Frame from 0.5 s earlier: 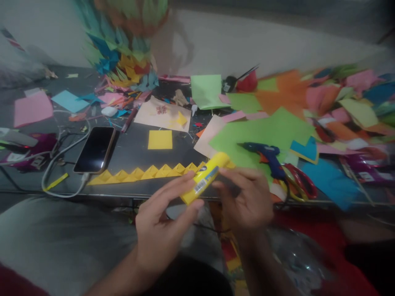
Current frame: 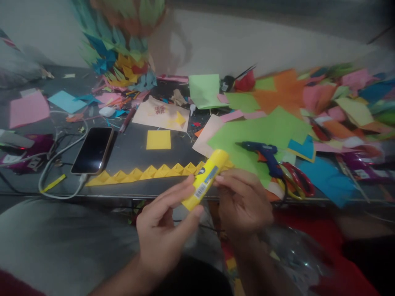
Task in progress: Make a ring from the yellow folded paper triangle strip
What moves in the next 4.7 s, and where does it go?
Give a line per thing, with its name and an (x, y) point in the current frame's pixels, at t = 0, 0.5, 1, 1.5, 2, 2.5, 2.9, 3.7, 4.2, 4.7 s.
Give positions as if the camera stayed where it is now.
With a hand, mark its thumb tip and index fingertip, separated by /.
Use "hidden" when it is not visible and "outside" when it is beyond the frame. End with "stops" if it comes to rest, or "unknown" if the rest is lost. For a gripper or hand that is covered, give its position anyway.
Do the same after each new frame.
yellow glue stick: (206, 178) (204, 178) (205, 181) (207, 182) (206, 183) (206, 183) (203, 175) (206, 179) (200, 183) (187, 175)
left hand: (196, 206)/(193, 187) (194, 206)/(192, 187) (196, 205)/(192, 187) (198, 206)/(196, 187) (197, 208)/(197, 189) (194, 208)/(193, 188) (191, 203)/(194, 186) (190, 208)/(206, 204) (186, 206)/(198, 208) (174, 201)/(178, 200)
right hand: (220, 177)/(214, 179) (217, 178)/(211, 178) (219, 179)/(214, 183) (219, 180)/(216, 185) (222, 177)/(214, 184) (224, 182)/(220, 189) (236, 188)/(230, 194) (218, 179)/(209, 183) (275, 170)/(260, 181) (274, 183)/(273, 183)

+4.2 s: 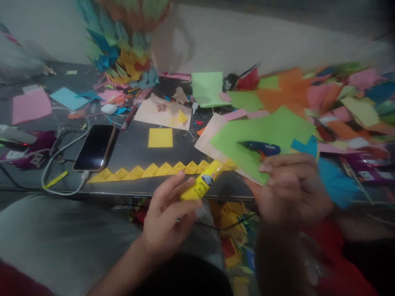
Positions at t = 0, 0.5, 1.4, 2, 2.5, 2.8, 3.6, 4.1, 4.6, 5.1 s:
yellow glue stick: (203, 182) (190, 174) (205, 180) (205, 181) (204, 180) (201, 179) (201, 176) (206, 175) (201, 172) (198, 171)
left hand: (188, 204)/(200, 207) (176, 200)/(181, 199) (188, 193)/(179, 183) (201, 211)/(192, 197) (203, 203)/(190, 191) (201, 204)/(187, 190) (183, 186)/(176, 183) (192, 191)/(181, 186) (192, 185)/(181, 181) (181, 177)/(175, 176)
right hand: (281, 170)/(265, 181) (277, 183)/(277, 183) (235, 185)/(236, 184) (217, 197)/(206, 197) (213, 189)/(206, 193) (207, 188)/(203, 193) (258, 206)/(235, 204) (215, 198)/(206, 176) (198, 183)/(195, 193) (233, 175)/(228, 176)

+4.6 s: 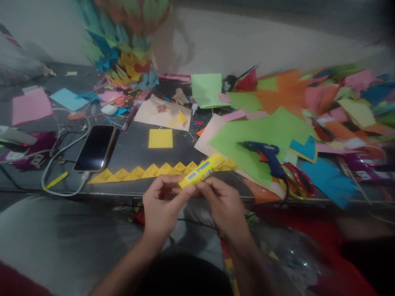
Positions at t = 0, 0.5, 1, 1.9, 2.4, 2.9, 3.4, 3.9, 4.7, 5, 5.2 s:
yellow glue stick: (201, 172) (199, 171) (202, 177) (205, 184) (209, 181) (207, 179) (209, 180) (170, 153) (152, 146) stops
left hand: (192, 186)/(182, 181) (182, 177)/(176, 176) (187, 180)/(180, 181) (194, 191)/(185, 188) (202, 192)/(191, 188) (195, 188)/(186, 186) (199, 188)/(190, 186) (161, 162)/(155, 160) (196, 177)/(198, 172) (196, 175)/(196, 173) (198, 176)/(196, 175)
right hand: (199, 183)/(196, 193) (233, 175)/(228, 176) (207, 184)/(209, 180) (214, 191)/(210, 194) (216, 186)/(214, 196) (216, 188)/(210, 189) (220, 185)/(214, 192) (251, 187)/(246, 193) (205, 178)/(200, 170) (205, 177)/(200, 171) (204, 175)/(199, 168)

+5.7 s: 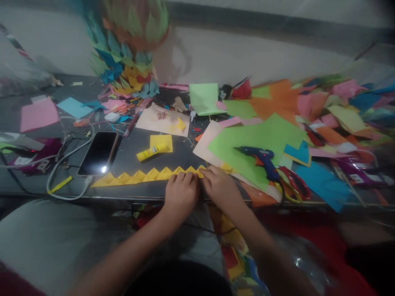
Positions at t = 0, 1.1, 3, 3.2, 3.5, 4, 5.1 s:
yellow folded paper triangle strip: (164, 174) (164, 173) (171, 174) (173, 181) (168, 207) (185, 210) (179, 232)
left hand: (196, 182)/(197, 175) (196, 184)/(197, 174) (132, 183)/(127, 173) (134, 199)/(129, 182) (118, 198)/(100, 196) (150, 207)/(154, 206) (163, 234)/(162, 227)
right hand: (204, 174)/(198, 170) (197, 167)/(197, 169) unknown

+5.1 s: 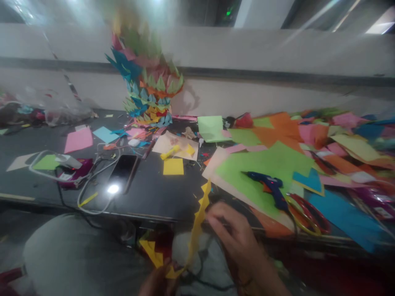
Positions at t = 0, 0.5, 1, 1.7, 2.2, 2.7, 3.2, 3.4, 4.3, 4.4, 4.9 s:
yellow folded paper triangle strip: (188, 265) (189, 271) (206, 262) (201, 292) (201, 291) (216, 211) (200, 210) (195, 215) (196, 222) (197, 224) (196, 228)
left hand: (171, 265)/(170, 256) (173, 276)/(172, 255) (152, 265)/(152, 258) unknown
right hand: (209, 217)/(203, 222) (189, 272)/(184, 268) (232, 255)/(210, 243) (233, 247)/(216, 226) (221, 236)/(226, 211) (228, 208)/(225, 203) (231, 187)/(230, 168) (216, 188)/(206, 179) (202, 185)/(198, 187) (200, 185)/(197, 187) (194, 188)/(192, 189)

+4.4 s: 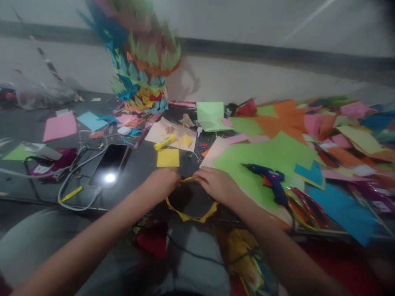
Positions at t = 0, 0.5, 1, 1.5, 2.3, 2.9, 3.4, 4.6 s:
yellow folded paper triangle strip: (192, 219) (191, 223) (192, 225) (194, 208) (213, 179) (202, 171) (203, 171) (193, 161)
left hand: (177, 181)/(177, 183) (180, 181)/(178, 187) (180, 181)/(178, 187) (180, 176)/(180, 178) (198, 187)/(204, 180) (189, 179)/(190, 172) (199, 190)/(197, 193) (188, 187)/(185, 186)
right hand: (197, 177)/(194, 180) (190, 181)/(188, 181) (191, 182)/(188, 183) (194, 174)/(190, 170) (201, 202)/(196, 181) (210, 183)/(201, 182) (210, 188)/(201, 182) (210, 192)/(203, 189)

